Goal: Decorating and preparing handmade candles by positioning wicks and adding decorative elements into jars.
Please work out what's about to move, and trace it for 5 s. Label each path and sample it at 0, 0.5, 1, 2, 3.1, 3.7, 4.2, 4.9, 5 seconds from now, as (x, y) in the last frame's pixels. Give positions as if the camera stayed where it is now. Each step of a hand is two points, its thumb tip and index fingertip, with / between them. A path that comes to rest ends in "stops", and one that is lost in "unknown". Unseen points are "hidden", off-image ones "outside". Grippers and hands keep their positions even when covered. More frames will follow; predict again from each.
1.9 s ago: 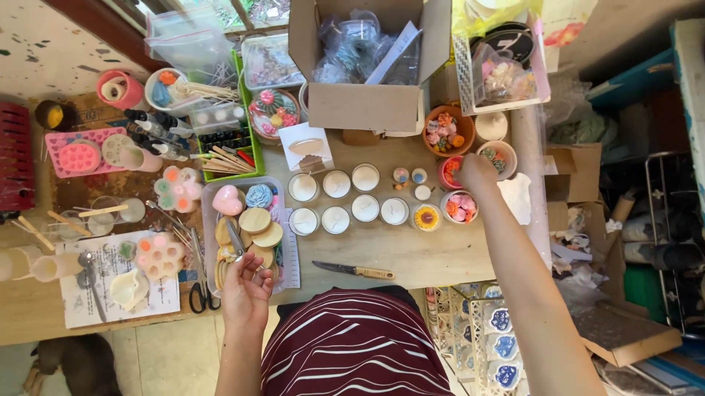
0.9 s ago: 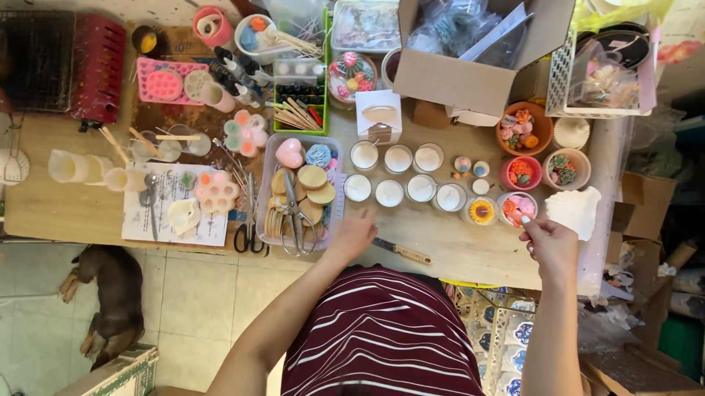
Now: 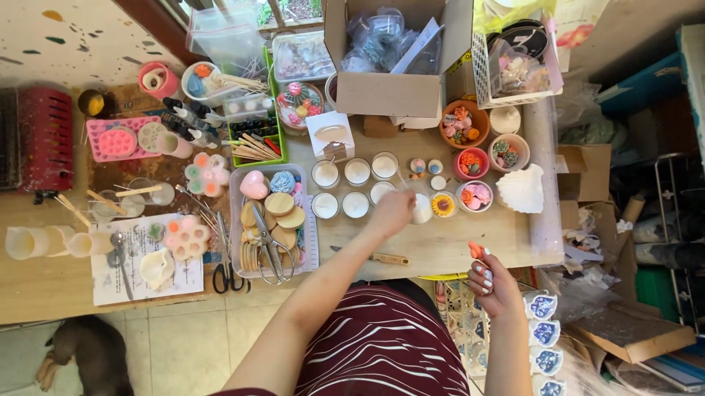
glass jar candle with long wick: (419, 208) (408, 189) (413, 229) (272, 292) (75, 346) (77, 312) (89, 348) (109, 292) (108, 284)
small orange wax flower: (476, 250) (442, 242) hidden hidden (466, 223) stops
wooden-handled knife: (373, 256) (373, 256) (373, 256) (376, 236) (230, 235) (212, 238) stops
small white wax flower: hidden hidden (444, 262) hidden hidden (317, 251) stops
left hand: (413, 203)/(411, 201) (374, 165)/(375, 180) (395, 199)/(391, 207) (234, 295)/(270, 274) (39, 346)/(78, 320) (41, 314)/(77, 298) (54, 347)/(93, 327) (59, 305)/(91, 280) (57, 297)/(90, 273)
right hand: (486, 252)/(473, 248) (448, 241)/(443, 244) (457, 255)/(424, 227) (387, 245)/(393, 229) (239, 231)/(255, 230) (229, 221)/(229, 215) (215, 212)/(225, 204) (181, 196)/(175, 187) (188, 196)/(184, 186)

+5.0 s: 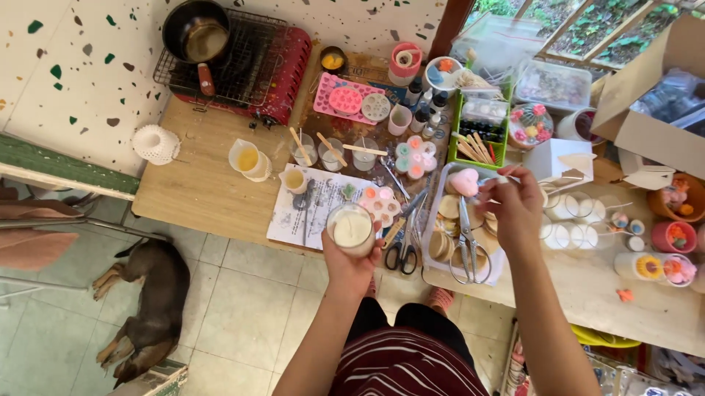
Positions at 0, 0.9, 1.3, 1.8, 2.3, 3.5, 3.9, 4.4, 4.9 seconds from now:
glass jar candle with long wick: (351, 230) (286, 303) (307, 286) (491, 257) outside outside outside outside outside
long wooden skewer: hidden hidden (493, 169) (609, 391) outside outside (673, 324) (647, 312) (644, 312)
thin metal pick tool: (493, 183) (421, 195) hidden hidden hidden hidden hidden hidden hidden
left hand: (330, 225)/(362, 215) (272, 301)/(298, 288) (295, 279)/(322, 270) (469, 242)/(509, 244) outside outside outside outside outside
right hand: (500, 181)/(500, 172) (422, 193)/(435, 186) (526, 147)/(522, 152) (632, 315)/(619, 314) outside outside (632, 311)/(636, 325) (605, 300)/(616, 315) (603, 308)/(612, 318)

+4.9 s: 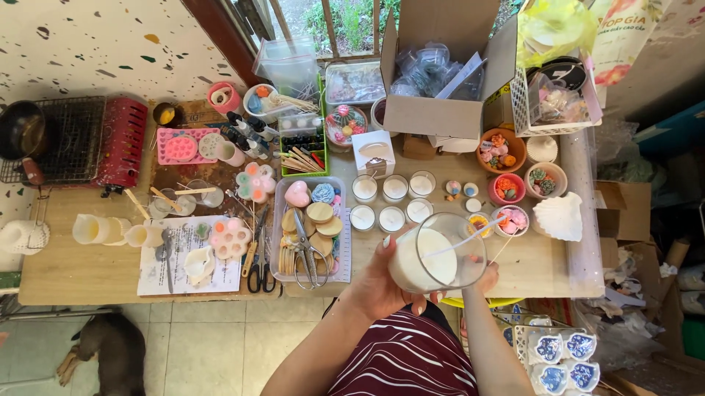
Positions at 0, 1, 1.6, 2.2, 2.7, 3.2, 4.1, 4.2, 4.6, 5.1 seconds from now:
glass jar candle with long wick: (436, 254) (451, 299) (459, 274) (464, 257) (462, 253) (461, 254) (462, 255) (462, 251) (433, 279) (434, 284)
small orange wax flower: hidden (479, 321) (462, 289) (475, 257) (480, 244) (479, 245) (478, 247) (518, 245) (479, 267) (468, 270)
long wooden skewer: (502, 249) (518, 373) (418, 290) (442, 228) (438, 216) (432, 228) (475, 215) (490, 227) (519, 251) (630, 281)
left hand: (384, 235)/(434, 234) (399, 267)/(451, 252) (407, 244)/(451, 240) (415, 229)/(465, 247) (414, 222)/(467, 248) (414, 224)/(467, 245) (417, 224)/(468, 247) (413, 226)/(464, 243) (395, 245)/(447, 240) (395, 251)/(442, 241)
right hand: (469, 256)/(481, 263) (513, 317)/(523, 285) (489, 281)/(486, 253) (493, 242)/(489, 223) (490, 234)/(487, 215) (491, 239)/(484, 218) (494, 239)/(492, 220) (524, 238)/(525, 217) (484, 263)/(486, 264) (601, 270)/(573, 262)

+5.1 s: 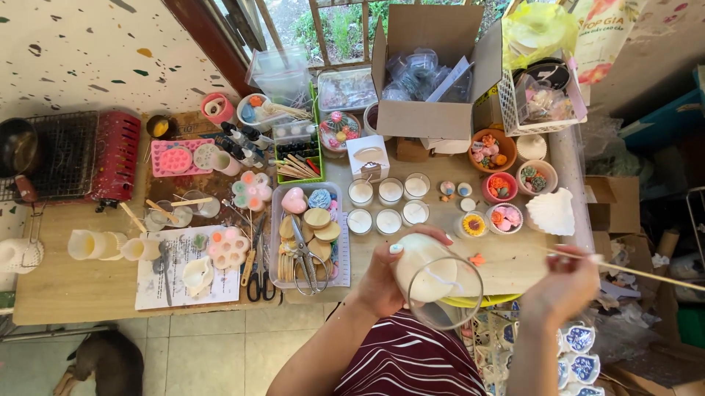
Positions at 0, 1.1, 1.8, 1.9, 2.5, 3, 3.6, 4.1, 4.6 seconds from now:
long wooden skewer: (622, 270) (563, 340) (527, 340) (528, 340) (525, 346) (529, 334) (520, 331) (520, 327) (514, 330)
left hand: (396, 248)/(441, 237) (400, 250)/(453, 232) (403, 249)/(451, 236) (402, 249)/(451, 236) (407, 254)/(454, 246) (396, 243)/(440, 233) stops
right hand: (594, 260)/(567, 254) (581, 360)/(556, 334) (495, 326)/(501, 306) (496, 328)/(503, 308) (478, 305)/(489, 296) (497, 323)/(506, 299) (483, 311)/(496, 294) (480, 316)/(490, 292) (487, 325)/(493, 298)

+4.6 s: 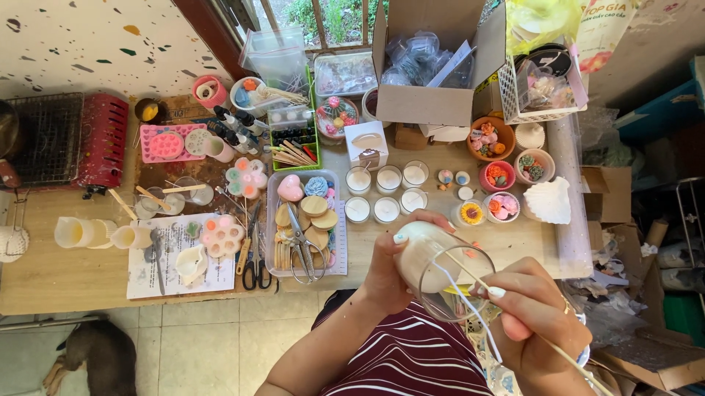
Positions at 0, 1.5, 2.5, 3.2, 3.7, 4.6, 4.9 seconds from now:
glass jar candle with long wick: (443, 271) (446, 271) (444, 265) (441, 254) (438, 248) (442, 259) (441, 261)
long wooden skewer: (527, 323) (550, 320) (537, 313) (576, 292) (572, 301) (573, 305) (566, 317)
left hand: (400, 236)/(444, 224) (402, 236)/(441, 226) (399, 234)/(436, 220) (394, 220)/(438, 218) (398, 221)/(431, 214) (403, 230)/(438, 221) (404, 233)/(440, 222)
right hand: (499, 318)/(504, 290) (490, 290)/(496, 271) (482, 282)/(493, 265) (507, 262)/(501, 251) (473, 247)/(483, 244) (473, 250)/(481, 249) (465, 254)/(471, 251)

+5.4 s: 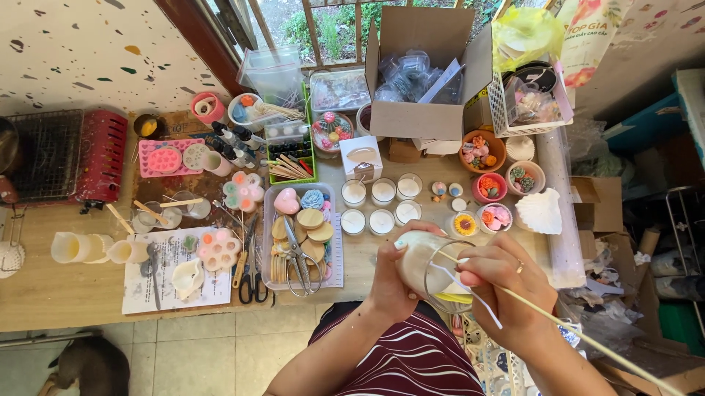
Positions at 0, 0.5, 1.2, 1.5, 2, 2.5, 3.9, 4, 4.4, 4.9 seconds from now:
long wooden skewer: (556, 320) (554, 317) (544, 319) (552, 319) (545, 324) (537, 318) (566, 313) stops

